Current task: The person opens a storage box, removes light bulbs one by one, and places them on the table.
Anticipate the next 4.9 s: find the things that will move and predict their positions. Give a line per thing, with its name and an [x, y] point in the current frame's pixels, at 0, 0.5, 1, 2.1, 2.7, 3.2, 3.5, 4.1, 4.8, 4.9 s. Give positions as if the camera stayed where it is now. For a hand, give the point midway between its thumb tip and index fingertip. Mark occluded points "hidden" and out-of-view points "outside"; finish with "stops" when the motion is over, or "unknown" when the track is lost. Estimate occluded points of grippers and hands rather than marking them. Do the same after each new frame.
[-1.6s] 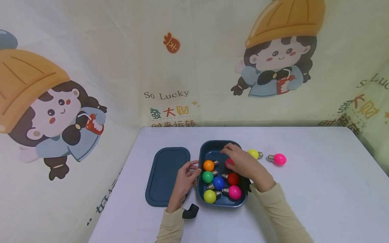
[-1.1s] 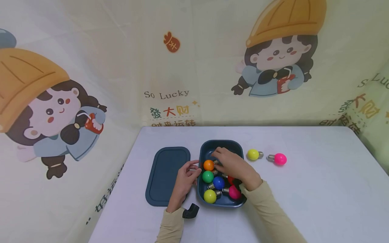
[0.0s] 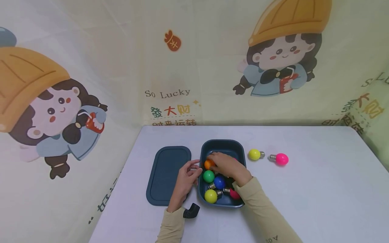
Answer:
orange light bulb: [210, 164] [210, 163] [213, 165] [226, 163] [239, 164] [246, 163] [250, 163] [254, 167] stops
right hand: [208, 166] [208, 164] [212, 166] [227, 167] [240, 167] [249, 167] [252, 168] [257, 170] stops

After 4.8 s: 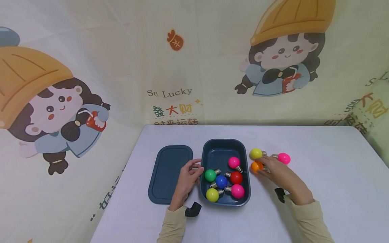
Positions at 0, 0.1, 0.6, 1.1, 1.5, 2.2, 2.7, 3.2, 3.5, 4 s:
right hand: [258, 169] [258, 169] [259, 167] [259, 167] [258, 166] [253, 165] [244, 165] [238, 167] [236, 166] [233, 167]

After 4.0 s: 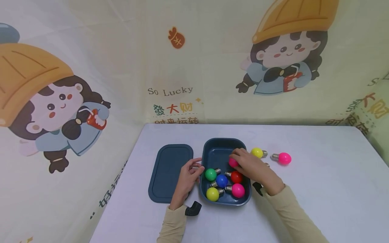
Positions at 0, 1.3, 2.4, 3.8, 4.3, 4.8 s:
pink light bulb: [233, 162] [233, 162] [246, 159] [259, 177] stops
right hand: [233, 166] [230, 167] [246, 169] [259, 186] stops

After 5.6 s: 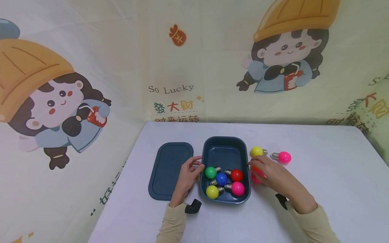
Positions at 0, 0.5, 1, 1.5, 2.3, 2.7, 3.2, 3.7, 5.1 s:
red light bulb: [236, 175] [236, 175] [236, 175] [234, 175] [235, 170] [241, 169] [253, 167] [267, 167] [282, 169]
right hand: [253, 174] [242, 174] [236, 177] [234, 179] [236, 176] [243, 175] [255, 174] [268, 174] [283, 176]

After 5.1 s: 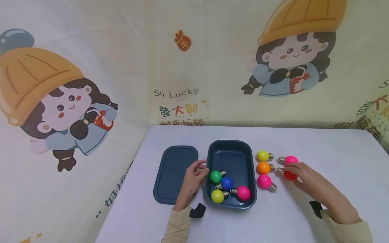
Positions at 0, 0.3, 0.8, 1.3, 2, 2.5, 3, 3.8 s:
right hand: [290, 182] [290, 181] [290, 178] [284, 174] [269, 177] [257, 180] [247, 185] [238, 194]

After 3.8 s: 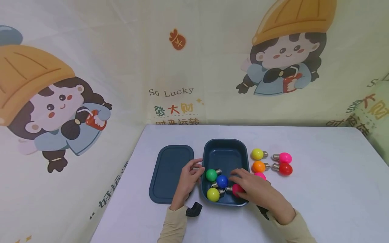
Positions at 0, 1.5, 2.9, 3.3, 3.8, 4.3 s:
pink light bulb: [237, 190] [241, 179] [277, 178] [282, 180] [284, 182] [284, 183]
right hand: [233, 191] [239, 186] [274, 185] [279, 187] [281, 189] [282, 189]

